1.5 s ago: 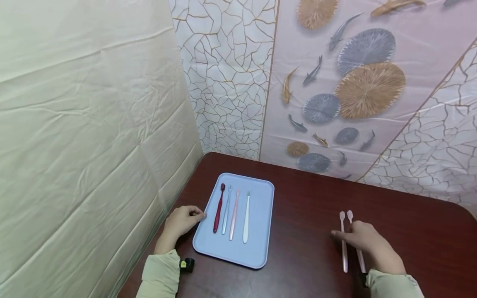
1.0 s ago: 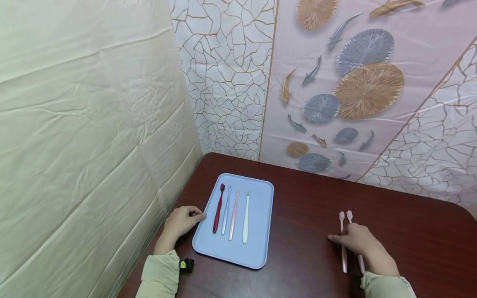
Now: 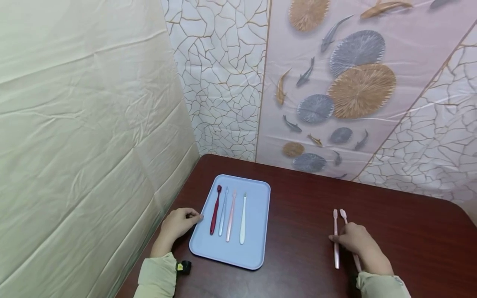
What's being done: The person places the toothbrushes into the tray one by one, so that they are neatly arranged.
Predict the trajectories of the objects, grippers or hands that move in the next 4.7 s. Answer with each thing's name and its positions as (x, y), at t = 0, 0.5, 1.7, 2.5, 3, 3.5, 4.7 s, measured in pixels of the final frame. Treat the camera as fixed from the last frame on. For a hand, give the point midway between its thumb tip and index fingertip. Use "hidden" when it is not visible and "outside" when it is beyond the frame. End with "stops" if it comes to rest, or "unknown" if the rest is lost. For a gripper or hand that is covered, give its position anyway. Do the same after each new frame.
pink toothbrush: (336, 238) (336, 239) (336, 238) (336, 238) (333, 236) (329, 233) (295, 223)
right hand: (339, 239) (339, 239) (339, 240) (339, 239) (337, 239) (332, 234) (298, 224)

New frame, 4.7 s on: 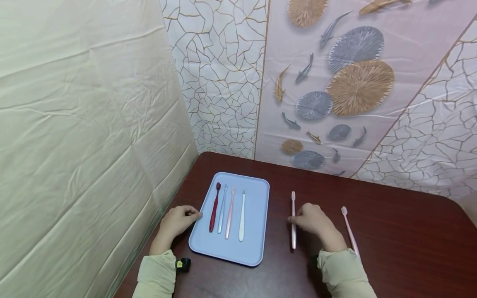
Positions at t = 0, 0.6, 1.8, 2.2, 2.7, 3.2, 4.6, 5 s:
pink toothbrush: (294, 220) (274, 211) (250, 215) stops
right hand: (297, 221) (277, 213) (255, 214) (256, 214) (257, 214) (262, 215) (347, 221) (349, 224)

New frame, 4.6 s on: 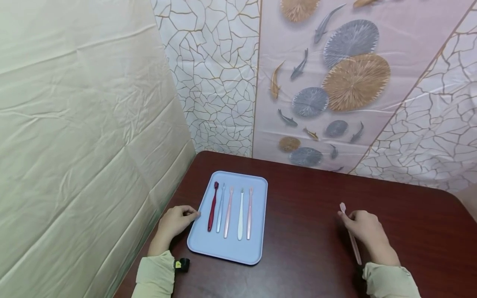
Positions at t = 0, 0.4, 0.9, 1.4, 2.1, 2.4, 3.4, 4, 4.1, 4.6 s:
pink toothbrush: (351, 233) (351, 233) (351, 234) (348, 234) (347, 235) (346, 234) (341, 228) (341, 225) (341, 225) (339, 221)
right hand: (345, 217) (348, 221) (351, 225) (350, 231) (350, 239) (349, 238) (343, 232) (343, 228) (343, 228) (340, 225)

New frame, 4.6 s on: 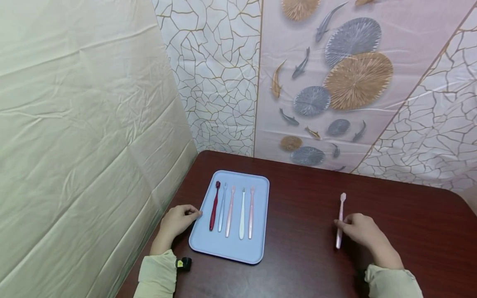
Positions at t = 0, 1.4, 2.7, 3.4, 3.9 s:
pink toothbrush: (341, 221) (258, 212) stops
right hand: (342, 224) (265, 213) (265, 214) (295, 220) unknown

